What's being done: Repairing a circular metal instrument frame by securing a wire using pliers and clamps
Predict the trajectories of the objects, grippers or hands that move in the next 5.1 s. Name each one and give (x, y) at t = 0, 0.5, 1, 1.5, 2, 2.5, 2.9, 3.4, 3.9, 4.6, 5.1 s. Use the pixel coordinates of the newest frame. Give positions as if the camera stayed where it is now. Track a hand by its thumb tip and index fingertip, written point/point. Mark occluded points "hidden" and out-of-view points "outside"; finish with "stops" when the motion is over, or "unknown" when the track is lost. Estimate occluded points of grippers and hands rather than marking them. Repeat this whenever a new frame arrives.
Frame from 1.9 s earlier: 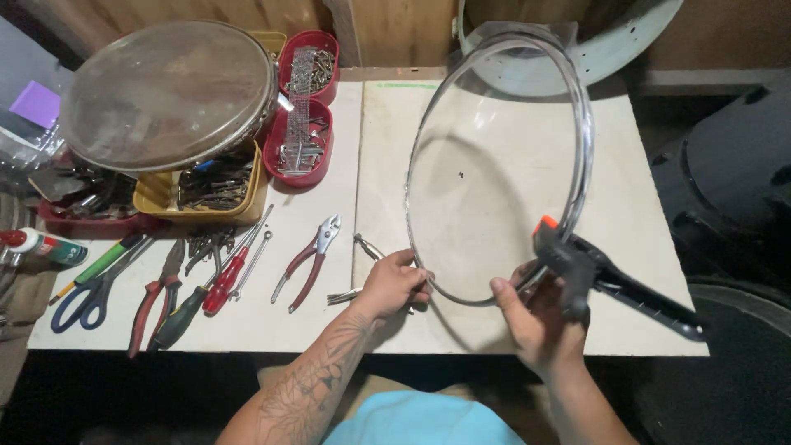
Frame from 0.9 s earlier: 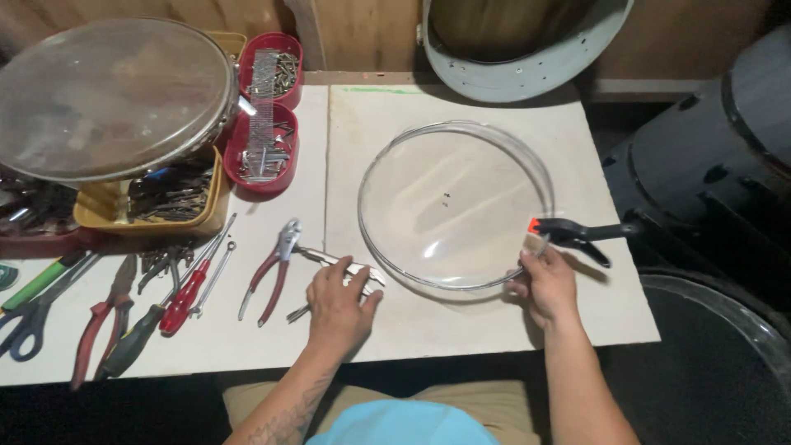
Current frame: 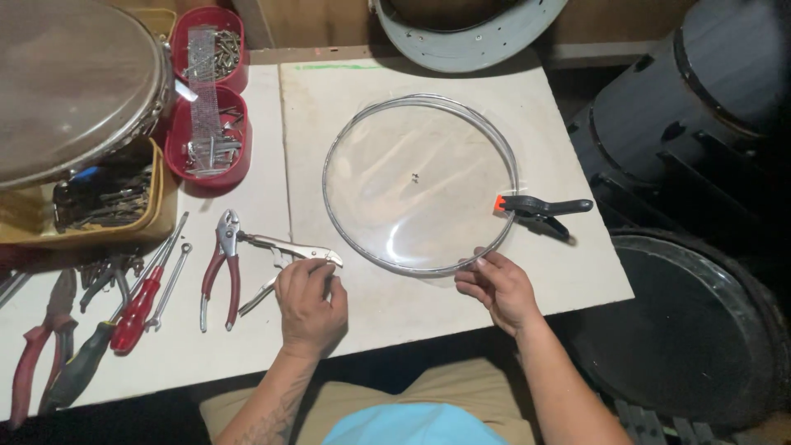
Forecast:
metal hoop with clear drumhead film: (419, 184) (413, 186) (421, 183) (429, 185) (431, 187) (432, 187) (440, 189) stops
black spring clamp with orange tips: (539, 210) (529, 214) (539, 215) (543, 212) (549, 213) (552, 217) (560, 216) stops
silver locking pliers: (287, 257) (287, 257) (287, 257) (287, 257) (303, 263) (301, 279) (264, 303) (355, 301) (407, 317) stops
left hand: (332, 280)/(334, 271) (333, 283)/(334, 273) (326, 295)/(329, 281) (266, 289)/(251, 248) (276, 267)/(286, 243) (280, 303)/(275, 275) (279, 316)/(293, 284) (333, 345)/(373, 289) (405, 380)/(422, 309) (407, 374)/(426, 309) (407, 369)/(430, 323)
right hand: (479, 261)/(476, 254) (446, 284)/(470, 249) (435, 271)/(457, 256) (433, 272)/(451, 261) (429, 266)/(449, 263) (423, 271)/(450, 266) (430, 262)/(451, 269) (425, 254)/(445, 265) stops

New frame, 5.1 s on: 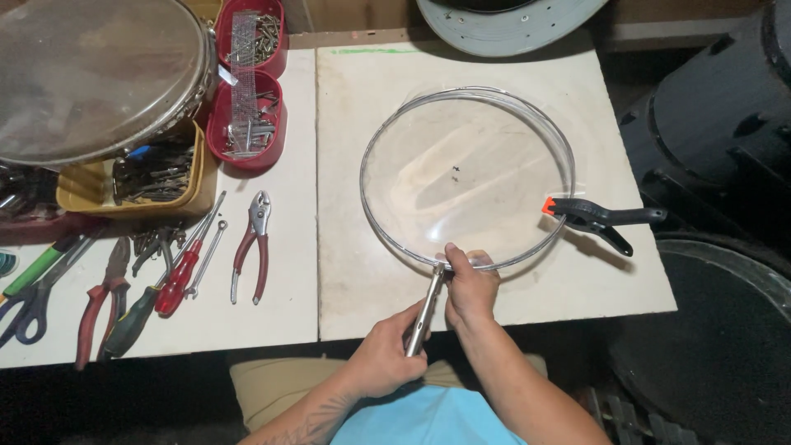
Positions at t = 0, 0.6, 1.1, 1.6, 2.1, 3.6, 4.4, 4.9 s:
metal hoop with clear drumhead film: (467, 177) (468, 179) (467, 180) (467, 177) (467, 177) (462, 177) (461, 184) (451, 195)
black spring clamp with orange tips: (593, 218) (592, 222) (588, 227) (589, 220) (591, 220) (580, 229) (585, 236) (578, 255)
silver locking pliers: (426, 309) (427, 307) (425, 306) (420, 306) (420, 305) (417, 303) (437, 329) (420, 350)
red-handled slip-joint pliers: (253, 242) (253, 242) (253, 242) (253, 242) (253, 242) (253, 242) (248, 234) (280, 247)
left hand: (417, 359)/(445, 316) (416, 358)/(440, 328) (416, 352)/(438, 326) (410, 355)/(436, 309) (413, 350)/(431, 301) (416, 341)/(419, 315) (293, 252)/(252, 227) (294, 266)/(288, 270)
right hand: (450, 245)/(468, 259) (450, 245)/(468, 263) (451, 256)/(462, 261) (445, 256)/(448, 272) (444, 257)/(445, 275) (444, 285)/(440, 281) (404, 337)/(415, 342) (382, 350)/(411, 373)

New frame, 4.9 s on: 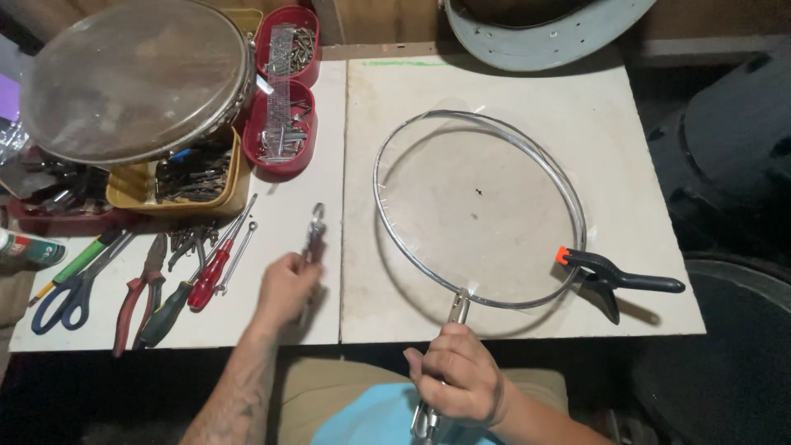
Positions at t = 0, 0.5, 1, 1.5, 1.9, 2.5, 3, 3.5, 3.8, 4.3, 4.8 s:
metal hoop with clear drumhead film: (480, 208) (484, 199) (479, 204) (473, 206) (470, 206) (473, 204) (476, 204) (475, 204) (475, 203) (492, 192) (492, 193)
black spring clamp with orange tips: (606, 273) (606, 276) (602, 280) (597, 284) (592, 286) (594, 284) (594, 285) (594, 286) (592, 286) (606, 265) (600, 260)
silver locking pliers: (442, 358) (448, 350) (443, 356) (435, 358) (428, 358) (426, 354) (424, 349) (421, 350) (419, 349) (419, 320) (421, 320)
red-handled slip-joint pliers: (311, 251) (392, 295) (401, 294) (398, 295) (393, 297) (395, 298) (397, 301) (404, 305) (403, 306) (347, 270) (330, 263)
left hand: (319, 270)/(313, 274) (375, 323)/(403, 309) (385, 317)/(412, 306) (380, 319)/(409, 309) (378, 318)/(394, 321) (379, 325)/(403, 316) (381, 334)/(368, 332) (388, 335)/(404, 325) (392, 333)/(378, 335) (336, 292)/(339, 272) (372, 320)/(373, 314)
right hand: (406, 356)/(434, 380) (412, 339)/(437, 370) (404, 350)/(431, 382) (394, 354)/(420, 383) (387, 354)/(416, 382) (386, 350)/(410, 371) (387, 344)/(406, 364) (386, 343)/(400, 365) (382, 341)/(399, 362) (391, 336)/(393, 317) (408, 341)/(414, 343)

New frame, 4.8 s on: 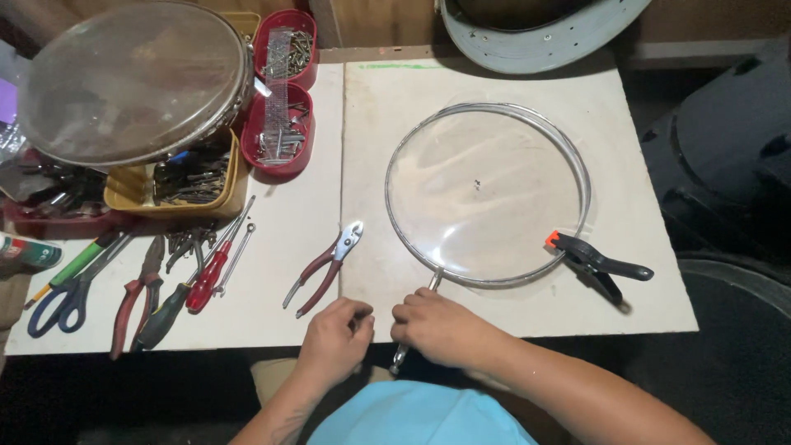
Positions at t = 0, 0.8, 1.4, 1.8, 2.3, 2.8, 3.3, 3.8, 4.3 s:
black spring clamp with orange tips: (592, 261) (592, 261) (592, 261) (592, 261) (595, 254) (606, 249) (610, 249) (612, 246) (616, 241)
silver locking pliers: (418, 319) (427, 311) (414, 306) (379, 320) (412, 320) (424, 319) (436, 318) (444, 322) (442, 323)
left hand: (369, 319)/(370, 313) (370, 336)/(373, 335) (378, 314)/(398, 334) (357, 329)/(401, 309) (406, 373)/(431, 337) (415, 384)/(438, 307) (424, 378)/(454, 303) (439, 355)/(424, 373) (418, 387)/(406, 387)
right hand: (405, 339)/(411, 342) (395, 357)/(413, 358) (361, 400)/(388, 370) (407, 338)/(416, 345) (466, 269)/(463, 271) (468, 262)/(472, 265) (465, 255)/(469, 264) (471, 258)/(470, 269) (475, 253)/(474, 268)

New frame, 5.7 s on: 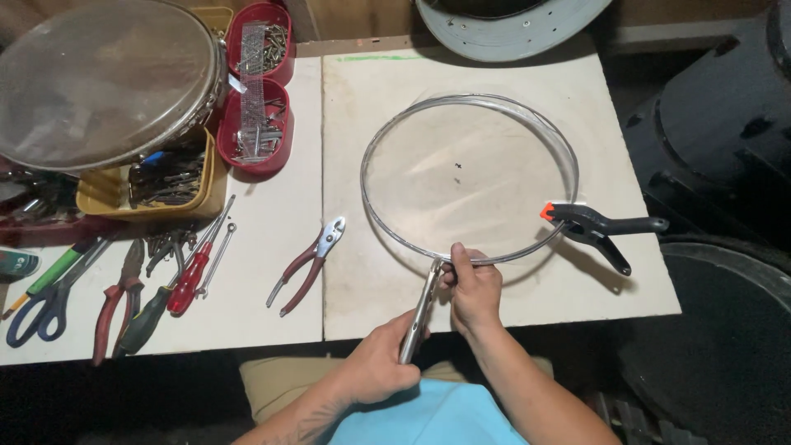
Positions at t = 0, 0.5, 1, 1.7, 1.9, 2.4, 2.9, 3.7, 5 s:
black spring clamp with orange tips: (596, 227) (592, 229) (588, 233) (584, 237) (581, 240) stops
left hand: (408, 372)/(428, 335) (408, 367)/(436, 308) (411, 367)/(432, 333) (408, 361)/(420, 345) (407, 361)/(417, 345) (407, 369)/(423, 341) (404, 373)/(417, 350) (405, 368)/(411, 358) (408, 362)/(410, 355)
right hand: (458, 243)/(452, 262) (453, 245)/(446, 264) (451, 248)/(446, 266) (450, 248)/(444, 263) (454, 251)/(441, 266) (442, 260)/(437, 270) stops

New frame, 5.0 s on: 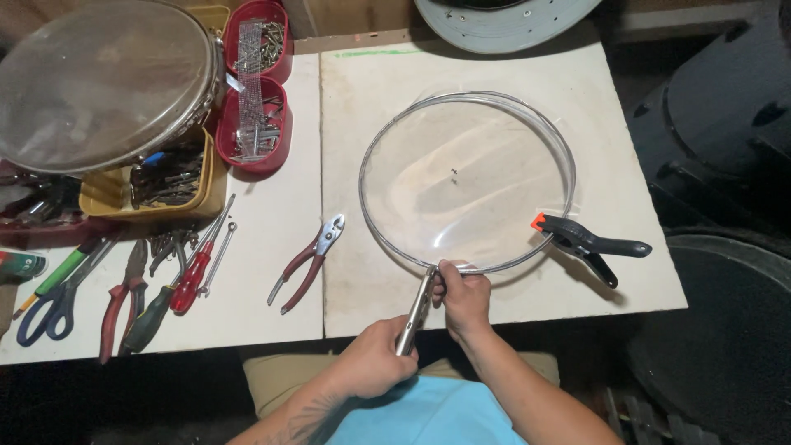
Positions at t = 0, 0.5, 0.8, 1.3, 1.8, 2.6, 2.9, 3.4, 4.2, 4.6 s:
metal hoop with clear drumhead film: (467, 183) (462, 179) (465, 179) (459, 185) (451, 185) stops
black spring clamp with orange tips: (582, 241) (573, 248) (579, 247) (573, 260) (570, 266) (569, 272) stops
red-handled slip-joint pliers: (310, 257) (310, 257) (310, 257) (312, 260) (283, 274) (378, 282) (376, 281) (381, 286) (387, 290) (388, 294)
left hand: (408, 359)/(410, 352) (406, 353)/(406, 347) (429, 331)/(413, 348) (309, 289)/(288, 266) (318, 286)/(326, 299) (363, 316)/(386, 303) (366, 312)/(362, 320) (366, 317)/(389, 307) (372, 320)/(384, 317) (390, 321)/(386, 323)
right hand: (442, 261)/(441, 272) (440, 302)/(439, 298) (406, 367)/(380, 371) (377, 365)/(381, 381) (371, 356)/(379, 381) (360, 363)/(367, 388) (360, 357)/(364, 384) (355, 359)/(360, 384) stops

